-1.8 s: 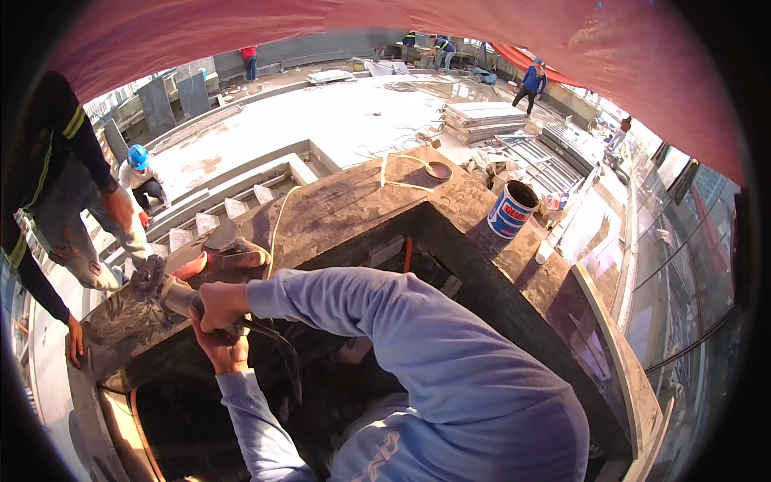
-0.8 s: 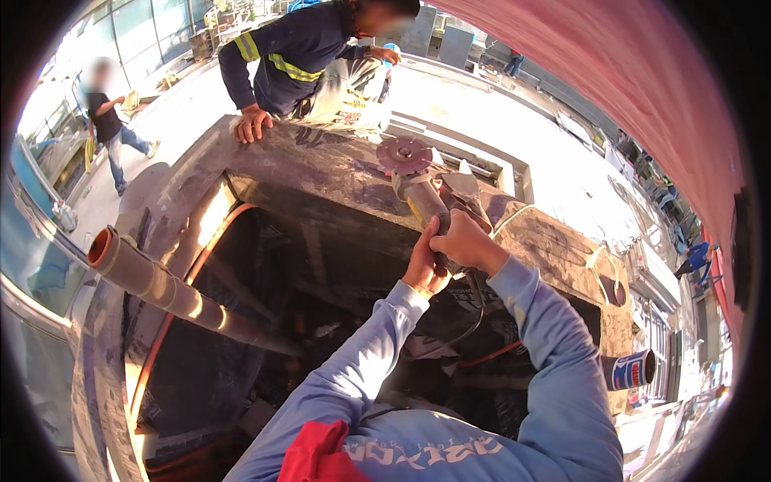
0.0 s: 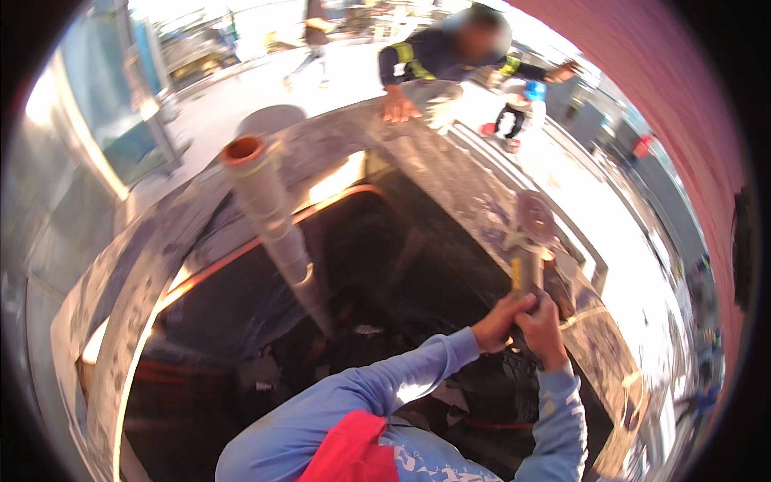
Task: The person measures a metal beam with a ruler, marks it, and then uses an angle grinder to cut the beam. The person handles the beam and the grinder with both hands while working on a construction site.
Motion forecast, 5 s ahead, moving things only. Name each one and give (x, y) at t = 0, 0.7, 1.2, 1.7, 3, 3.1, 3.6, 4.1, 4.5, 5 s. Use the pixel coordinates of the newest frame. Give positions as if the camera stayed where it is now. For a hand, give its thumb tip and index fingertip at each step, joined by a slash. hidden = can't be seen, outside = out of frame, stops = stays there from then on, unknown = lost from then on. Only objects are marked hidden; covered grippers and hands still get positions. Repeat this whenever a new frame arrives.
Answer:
angle grinder: (528, 255) (230, 391) (217, 416) (189, 450) (167, 408) (167, 405) (165, 403) (164, 401) (154, 393) (168, 401)
long gray slab strip: (127, 331) (127, 331) (127, 331) (127, 331) (146, 356) stops
left hand: (530, 296)/(542, 298) (278, 405)/(254, 380) (243, 452)/(245, 414) (199, 475)/(210, 449) (97, 379)/(108, 392) stops
right hand: (520, 314)/(526, 298) (291, 433)/(279, 410) (222, 437)/(215, 410) (183, 465)/(187, 438) (173, 428)/(163, 394) (173, 427)/(165, 394) (169, 426)/(163, 392) (169, 424)/(162, 390) (160, 417)/(153, 384) (175, 423)/(167, 392)

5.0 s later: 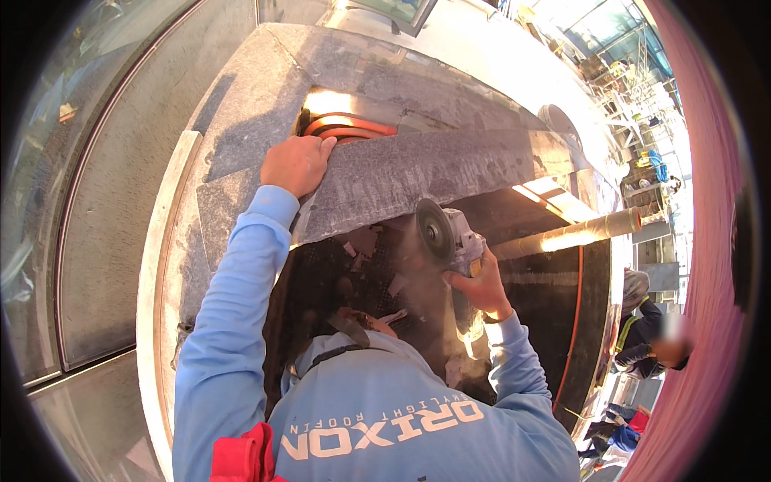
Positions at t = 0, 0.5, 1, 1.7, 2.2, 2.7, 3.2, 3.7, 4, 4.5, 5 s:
angle grinder: (459, 251) (459, 244) (459, 230) (459, 225) (461, 236) (462, 237) (456, 226) (454, 233) (453, 223) (454, 222) (458, 227)
right hand: (448, 273)/(456, 240) (447, 268)/(454, 234) (446, 252)/(451, 226) (446, 249)/(452, 220) (448, 264)/(452, 236) (451, 265)/(454, 234) (446, 248)/(453, 215) (444, 257)/(451, 225) (443, 245)/(449, 216) (443, 243)/(448, 212) (445, 250)/(450, 219)

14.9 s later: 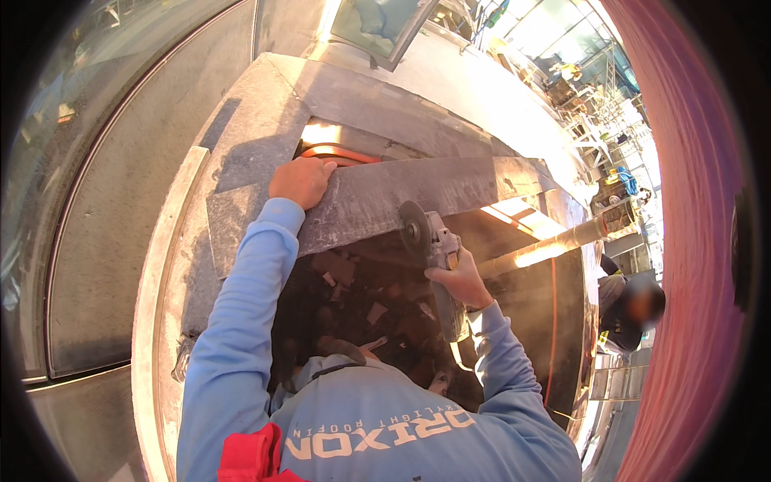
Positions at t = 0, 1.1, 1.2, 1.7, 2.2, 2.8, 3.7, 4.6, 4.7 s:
angle grinder: (437, 248) (386, 285) (385, 288) (388, 283) (388, 284) (391, 282) (392, 279) (391, 271) (391, 271)
long gray slab strip: (392, 195) (353, 197) (351, 200) (351, 201) (354, 201) (354, 202) (351, 201) stops
left hand: (332, 164)/(317, 178) (278, 172)/(274, 159) (278, 175)/(273, 162) (279, 173)/(273, 159) (281, 173)/(274, 161) (284, 176)/(273, 173) (285, 179)/(272, 177) stops
right hand: (430, 272)/(430, 248) (371, 302)/(385, 272) (371, 305)/(388, 276) (374, 301)/(389, 273) (374, 302)/(384, 271) (377, 303)/(386, 273) (377, 301)/(383, 270) (377, 296)/(384, 268) (377, 294)/(383, 266)

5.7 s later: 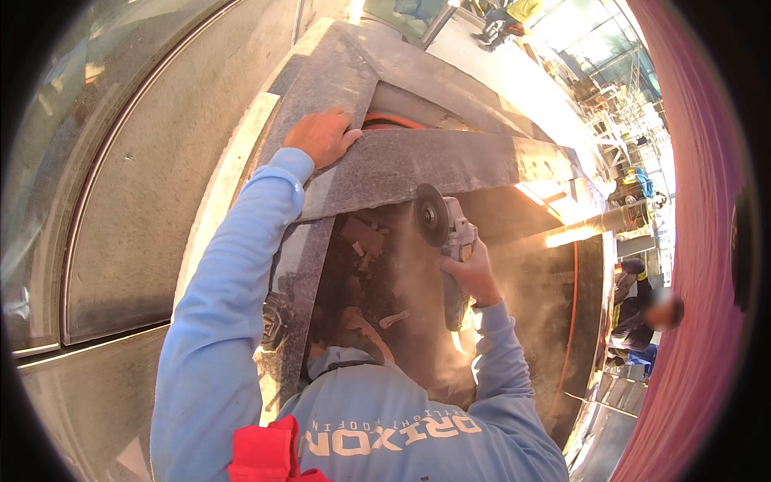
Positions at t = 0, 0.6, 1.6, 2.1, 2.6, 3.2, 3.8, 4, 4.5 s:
angle grinder: (453, 237) (452, 234) (454, 221) (455, 224) (454, 229) (454, 229) (455, 224) (455, 223) (455, 215)
right hand: (441, 257)/(447, 231) (442, 253)/(448, 228) (441, 243)/(446, 216) (441, 247)/(446, 220) (440, 251)/(445, 225) (441, 252)/(446, 226) (442, 247)/(447, 222) (441, 245)/(447, 221) (444, 240)/(448, 210)

